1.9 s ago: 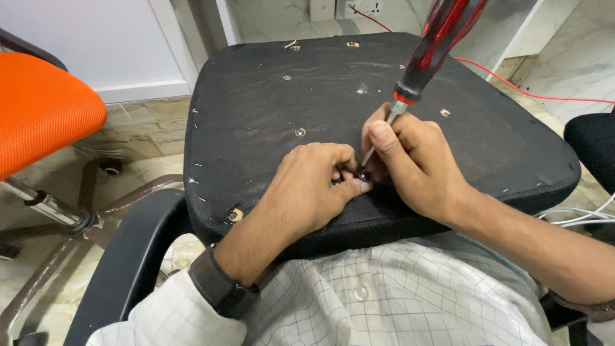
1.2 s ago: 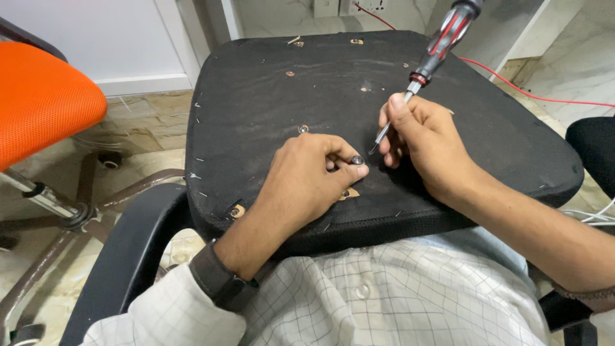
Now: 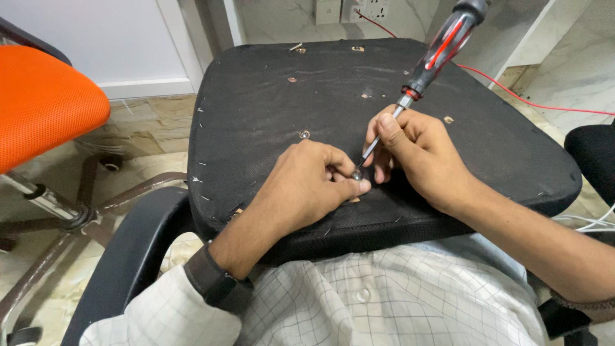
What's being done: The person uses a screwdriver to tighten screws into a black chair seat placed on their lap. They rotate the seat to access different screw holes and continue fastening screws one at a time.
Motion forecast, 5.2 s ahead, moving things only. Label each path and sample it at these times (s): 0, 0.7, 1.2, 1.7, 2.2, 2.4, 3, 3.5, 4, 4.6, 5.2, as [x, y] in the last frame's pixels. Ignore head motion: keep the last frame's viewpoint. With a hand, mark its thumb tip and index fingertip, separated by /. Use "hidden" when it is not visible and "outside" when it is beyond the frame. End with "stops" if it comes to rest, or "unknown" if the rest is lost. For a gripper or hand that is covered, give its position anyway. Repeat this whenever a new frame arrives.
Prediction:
red and black screwdriver: [419, 80] [412, 77] [440, 70] [402, 93] [401, 87] [403, 90] [432, 72] [412, 85] [405, 95] [402, 95] [402, 87]
small black screw: [357, 176] [346, 179] [335, 151] [352, 186] [352, 183] [351, 181] [344, 161] [353, 180] stops
left hand: [364, 186]/[354, 182] [354, 190]/[346, 184] [343, 163]/[343, 156] [356, 197]/[333, 194] [360, 196]/[340, 190] [357, 194]/[337, 190] [353, 169]/[346, 163] [362, 194]/[345, 187] [358, 197]/[339, 189] [356, 195]/[340, 188] [357, 195]/[347, 184]
right hand: [386, 118]/[371, 141] [379, 118]/[368, 143] [394, 103]/[380, 123] [366, 138]/[361, 164] [369, 129]/[364, 153] [370, 129]/[364, 152] [391, 107]/[377, 130] [380, 123]/[368, 148] [368, 136]/[361, 159] [367, 132]/[360, 156] [373, 127]/[366, 151]

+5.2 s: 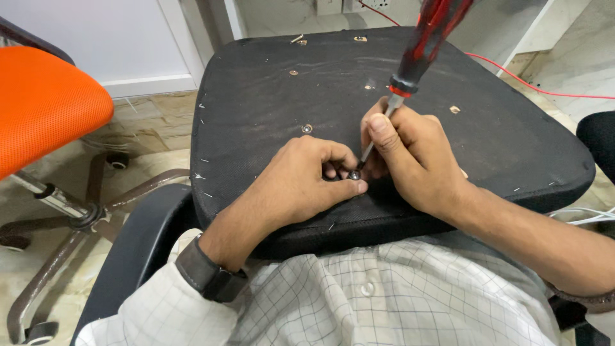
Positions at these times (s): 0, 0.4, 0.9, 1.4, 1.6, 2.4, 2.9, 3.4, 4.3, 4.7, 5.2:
red and black screwdriver: [407, 76] [403, 79] [404, 79] [413, 91] [402, 93] [379, 90] [394, 81] [395, 81] [398, 86] [391, 77] [395, 79]
left hand: [362, 189]/[351, 178] [364, 191]/[343, 190] [365, 192]/[342, 191] [360, 195]/[330, 196] [360, 193]/[332, 197] [364, 184]/[358, 184] [364, 183]/[350, 186] [364, 183]/[345, 181] [363, 188]/[353, 186] stops
right hand: [377, 118]/[371, 144] [373, 119]/[367, 150] [373, 121]/[367, 149] [372, 131]/[365, 158] [369, 135]/[363, 160] [352, 146]/[353, 159] [357, 144]/[355, 153] [366, 129]/[348, 140] [373, 121]/[364, 155] [375, 117]/[362, 148] [374, 117]/[358, 148]

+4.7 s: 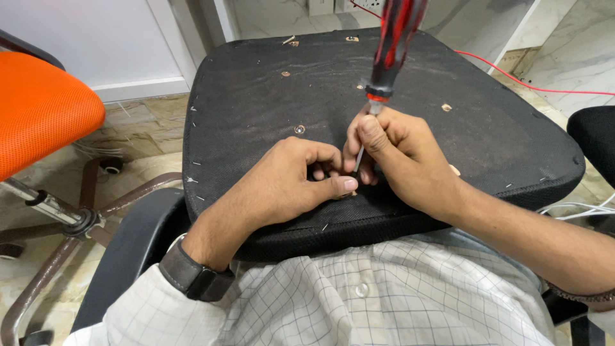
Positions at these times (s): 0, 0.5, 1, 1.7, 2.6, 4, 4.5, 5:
red and black screwdriver: [381, 81] [384, 83] [368, 83] [372, 83] [376, 81] [338, 94] [403, 75] [407, 79]
right hand: [366, 120]/[354, 151] [364, 120]/[350, 151] [353, 129]/[329, 134] [353, 136]/[355, 133] [350, 132]/[352, 130] [366, 119]/[372, 154] [380, 111]/[367, 142] [379, 114]/[369, 138]

